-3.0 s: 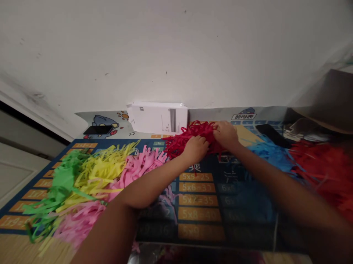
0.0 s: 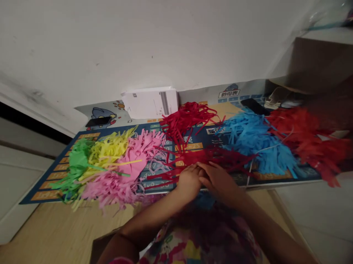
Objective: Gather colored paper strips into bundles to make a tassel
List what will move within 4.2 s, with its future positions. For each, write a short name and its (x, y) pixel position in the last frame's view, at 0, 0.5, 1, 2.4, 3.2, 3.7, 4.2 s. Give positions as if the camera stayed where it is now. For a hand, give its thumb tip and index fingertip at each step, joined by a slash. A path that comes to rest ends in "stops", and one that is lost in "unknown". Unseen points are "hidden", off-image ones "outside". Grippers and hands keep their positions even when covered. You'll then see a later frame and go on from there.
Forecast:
left hand: (202, 177)/(204, 172) (196, 169)/(200, 167) (198, 173)/(202, 172) (190, 158)/(187, 160) (189, 163)/(194, 158) (187, 158)/(187, 160) (188, 155)/(185, 159)
right hand: (205, 179)/(200, 166) (210, 168)/(204, 166) (213, 168)/(206, 166) (207, 156)/(212, 162) (211, 159)/(207, 156) (208, 157)/(208, 159) (207, 155)/(211, 158)

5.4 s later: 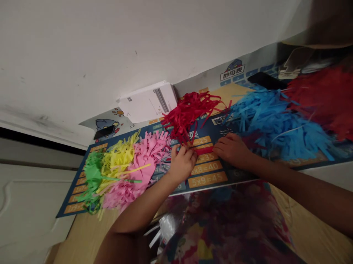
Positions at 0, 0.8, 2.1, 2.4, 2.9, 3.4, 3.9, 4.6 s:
red fringed paper sheet: (205, 150) (206, 152) (202, 153) (205, 152) (204, 151) (202, 148) (217, 183) (200, 190)
left hand: (197, 156)/(196, 155) (194, 153)/(194, 155) (198, 154)/(200, 154) (196, 153)/(195, 153) (194, 152)/(194, 151) (200, 153)/(202, 153) (202, 171)/(207, 168) (202, 173)/(204, 171)
right hand: (214, 148)/(214, 151) (216, 147)/(219, 149) (209, 149)/(210, 152) (214, 147)/(215, 148) (215, 147)/(214, 147) (204, 150)/(208, 155) (208, 171)/(209, 171) (199, 172)/(204, 167)

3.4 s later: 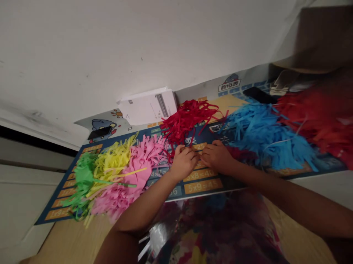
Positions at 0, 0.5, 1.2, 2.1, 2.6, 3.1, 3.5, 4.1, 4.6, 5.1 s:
red fringed paper sheet: (200, 153) (215, 189) (198, 195) (193, 187) (194, 188) (194, 188) (195, 188) (197, 188) (202, 185) (204, 184)
thin white ribbon: (279, 142) (279, 142) (279, 142) (279, 142) (279, 142) (279, 142) (279, 142) (279, 142) (279, 142) (240, 134)
left hand: (198, 158)/(200, 159) (201, 176)/(206, 173) (201, 178)/(203, 177) (195, 165)/(196, 168) (199, 169)/(201, 172) (205, 175)/(204, 172) (207, 176)/(203, 172) (205, 172)/(206, 172) (206, 170)/(210, 172) (211, 164)/(211, 167)
right hand: (202, 156)/(206, 161) (207, 176)/(208, 177) (199, 177)/(203, 172) (214, 151)/(214, 150) (205, 170)/(206, 167) (207, 173)/(210, 171) (207, 172)/(205, 172) (207, 171)/(205, 173) (279, 86)/(285, 95) (245, 119)/(239, 126)

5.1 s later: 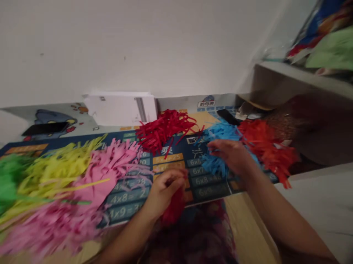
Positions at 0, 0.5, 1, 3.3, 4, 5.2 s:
red fringed paper sheet: (175, 202) (140, 228) (132, 220) hidden hidden hidden
pink fringed paper sheet: (105, 172) (105, 172) (105, 172) (111, 177) (103, 172) (93, 176)
thin white ribbon: (212, 152) (181, 142) (164, 177) hidden hidden hidden
left hand: (184, 179)/(184, 182) (166, 184)/(167, 184) (149, 183)/(149, 182) (118, 186)/(120, 189) (112, 167)/(110, 170) (100, 162)/(97, 168)
right hand: (217, 138)/(212, 143) (172, 155)/(170, 158) (161, 180)/(161, 186) unknown

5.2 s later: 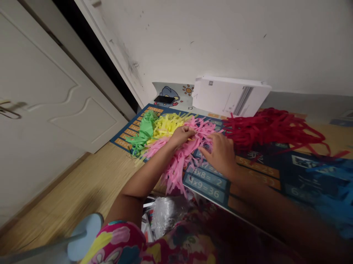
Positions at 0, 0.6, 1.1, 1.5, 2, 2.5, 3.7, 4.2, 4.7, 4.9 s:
pink fringed paper sheet: (190, 139) (190, 140) (167, 118) (200, 118) (278, 130) (323, 192) (260, 188) (254, 181) stops
left hand: (198, 132)/(194, 135) (186, 137)/(184, 137) (161, 87)/(162, 89) (228, 56)/(227, 76) (256, 130)/(264, 128) (308, 192)/(311, 192) (248, 196)/(261, 192) (243, 173)/(242, 173) (244, 170)/(239, 171) (244, 169)/(238, 171)
right hand: (199, 147)/(204, 138) (197, 130)/(196, 127) (184, 153)/(188, 148) (208, 146)/(196, 137) unknown

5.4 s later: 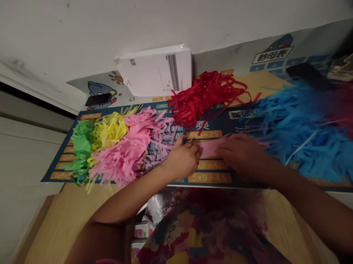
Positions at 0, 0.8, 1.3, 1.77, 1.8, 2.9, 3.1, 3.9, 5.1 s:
pink fringed paper sheet: (210, 148) (204, 145) (204, 145) (203, 145) stops
left hand: (200, 159)/(201, 153) (190, 150)/(191, 150) (191, 145)/(186, 152) (194, 150)/(197, 147) (195, 152)/(198, 148) (188, 144)/(188, 147) (189, 145)/(187, 148) (198, 146)/(197, 146) (197, 149)/(200, 146)
right hand: (223, 151)/(215, 150) (216, 143)/(218, 146) (215, 141)/(221, 145) (216, 146)/(215, 145) (215, 149)/(213, 149) (216, 139)/(218, 141) (215, 139)/(218, 141) (207, 138)/(209, 141) (206, 142)/(207, 145)

